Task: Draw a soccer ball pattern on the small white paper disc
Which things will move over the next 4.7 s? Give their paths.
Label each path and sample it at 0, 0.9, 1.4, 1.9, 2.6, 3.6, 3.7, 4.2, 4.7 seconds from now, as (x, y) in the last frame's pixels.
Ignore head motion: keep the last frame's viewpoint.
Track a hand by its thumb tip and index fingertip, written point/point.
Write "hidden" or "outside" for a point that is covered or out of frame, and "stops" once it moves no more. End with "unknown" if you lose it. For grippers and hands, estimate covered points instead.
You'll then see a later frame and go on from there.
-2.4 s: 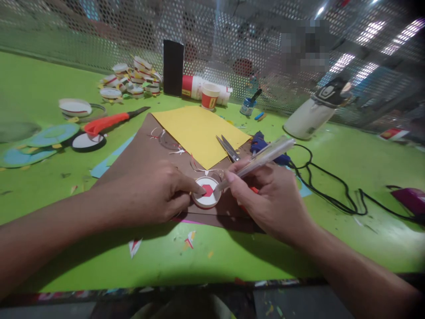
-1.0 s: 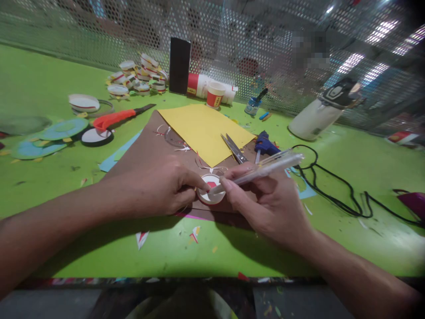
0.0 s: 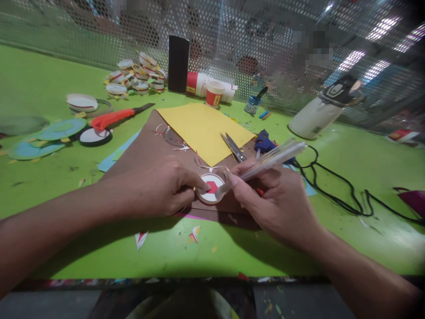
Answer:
clear-barrelled pen: (261, 167) (262, 166) (271, 156) (253, 154) (223, 149) (216, 153) stops
left hand: (194, 191)/(202, 202) (193, 192)/(206, 199) (192, 204)/(200, 198) (206, 215)/(215, 195) (203, 216)/(205, 224) (208, 223)/(205, 228) (210, 224)/(204, 228) (210, 222)/(208, 220) (208, 223)/(206, 222)
right hand: (230, 177)/(228, 189) (229, 177)/(226, 186) (237, 163)/(238, 175) (227, 157)/(228, 174) (207, 167)/(210, 178) (206, 172)/(208, 180) (206, 173)/(208, 181) (207, 169)/(210, 178) (205, 166)/(208, 175)

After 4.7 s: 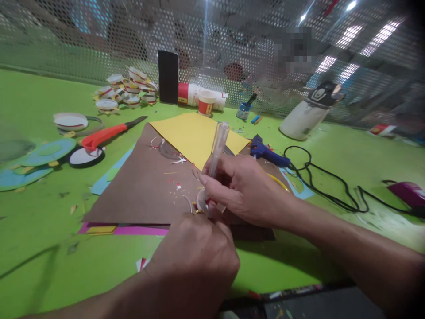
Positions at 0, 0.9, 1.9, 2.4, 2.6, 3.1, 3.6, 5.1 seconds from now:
clear-barrelled pen: (214, 165) (211, 161) (212, 161) (234, 145) (236, 146) (263, 150) (270, 153) (285, 163)
small white paper disc: (203, 202) (205, 201) (206, 201) (209, 199) (211, 199) (212, 202) (213, 199) (227, 190)
left hand: (212, 238)/(210, 237) (210, 239)/(211, 246) (207, 240)/(214, 233) unknown
right hand: (204, 181)/(208, 189) (203, 177)/(207, 186) (203, 177)/(207, 186) (214, 164)/(222, 178) (217, 161)/(222, 177) (241, 151)/(241, 165) (249, 152)/(246, 162) (258, 159)/(249, 162)

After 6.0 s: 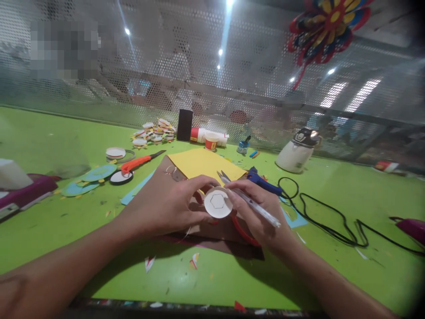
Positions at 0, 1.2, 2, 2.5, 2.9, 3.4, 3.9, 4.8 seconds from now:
clear-barrelled pen: (252, 205) (246, 199) (254, 194) (250, 197) (250, 200) (263, 194) (289, 217) (273, 211)
small white paper disc: (218, 203) (214, 192) (215, 191) (216, 190) (214, 191) (211, 189) (213, 195) (215, 196)
left hand: (215, 216)/(219, 191) (215, 207)/(213, 183) unknown
right hand: (230, 194)/(224, 191) (226, 194)/(226, 189) (236, 182)/(228, 174) (230, 194)/(228, 181) (227, 196)/(225, 183) (242, 183)/(235, 172) (242, 200)/(239, 201) (236, 201)/(229, 199)

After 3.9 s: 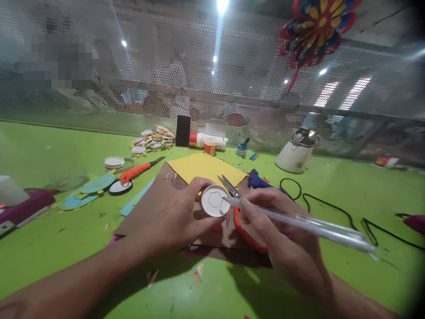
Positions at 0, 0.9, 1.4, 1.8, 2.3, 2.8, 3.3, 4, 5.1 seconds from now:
clear-barrelled pen: (296, 222) (278, 217) (274, 215) (272, 214) stops
left hand: (218, 216)/(215, 192) (217, 218)/(223, 197) (215, 220)/(221, 198) stops
right hand: (246, 206)/(242, 208) (239, 207)/(232, 206) (235, 205)/(229, 204) (234, 206)/(228, 206) stops

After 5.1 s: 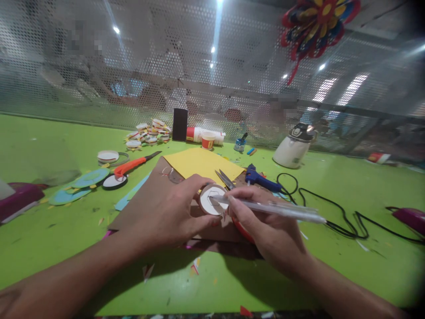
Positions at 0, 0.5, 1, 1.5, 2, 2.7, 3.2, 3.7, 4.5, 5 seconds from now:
clear-barrelled pen: (267, 209) (266, 211) (272, 205) (277, 204) (266, 204) (273, 193) (279, 197) (270, 193) stops
left hand: (215, 214)/(218, 195) (216, 215)/(219, 195) (217, 214)/(220, 194) (215, 215)/(220, 186) (217, 216)/(219, 186) (217, 218)/(207, 191) (214, 213)/(212, 187) (217, 217)/(211, 193) stops
right hand: (231, 200)/(225, 201) (230, 202)/(224, 202) (236, 197)/(230, 197) (247, 183)/(240, 177) (232, 192)/(230, 182) (244, 181)/(235, 171) (234, 194)/(236, 200) (233, 192)/(233, 206) (229, 198)/(231, 207) (228, 199)/(231, 209)

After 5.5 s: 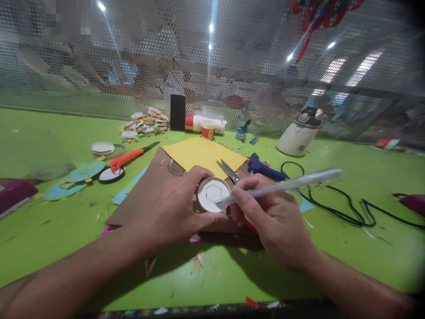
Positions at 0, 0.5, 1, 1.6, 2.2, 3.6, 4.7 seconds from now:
clear-barrelled pen: (279, 187) (281, 188) (281, 189) (279, 189) (284, 190) (288, 190) (284, 191)

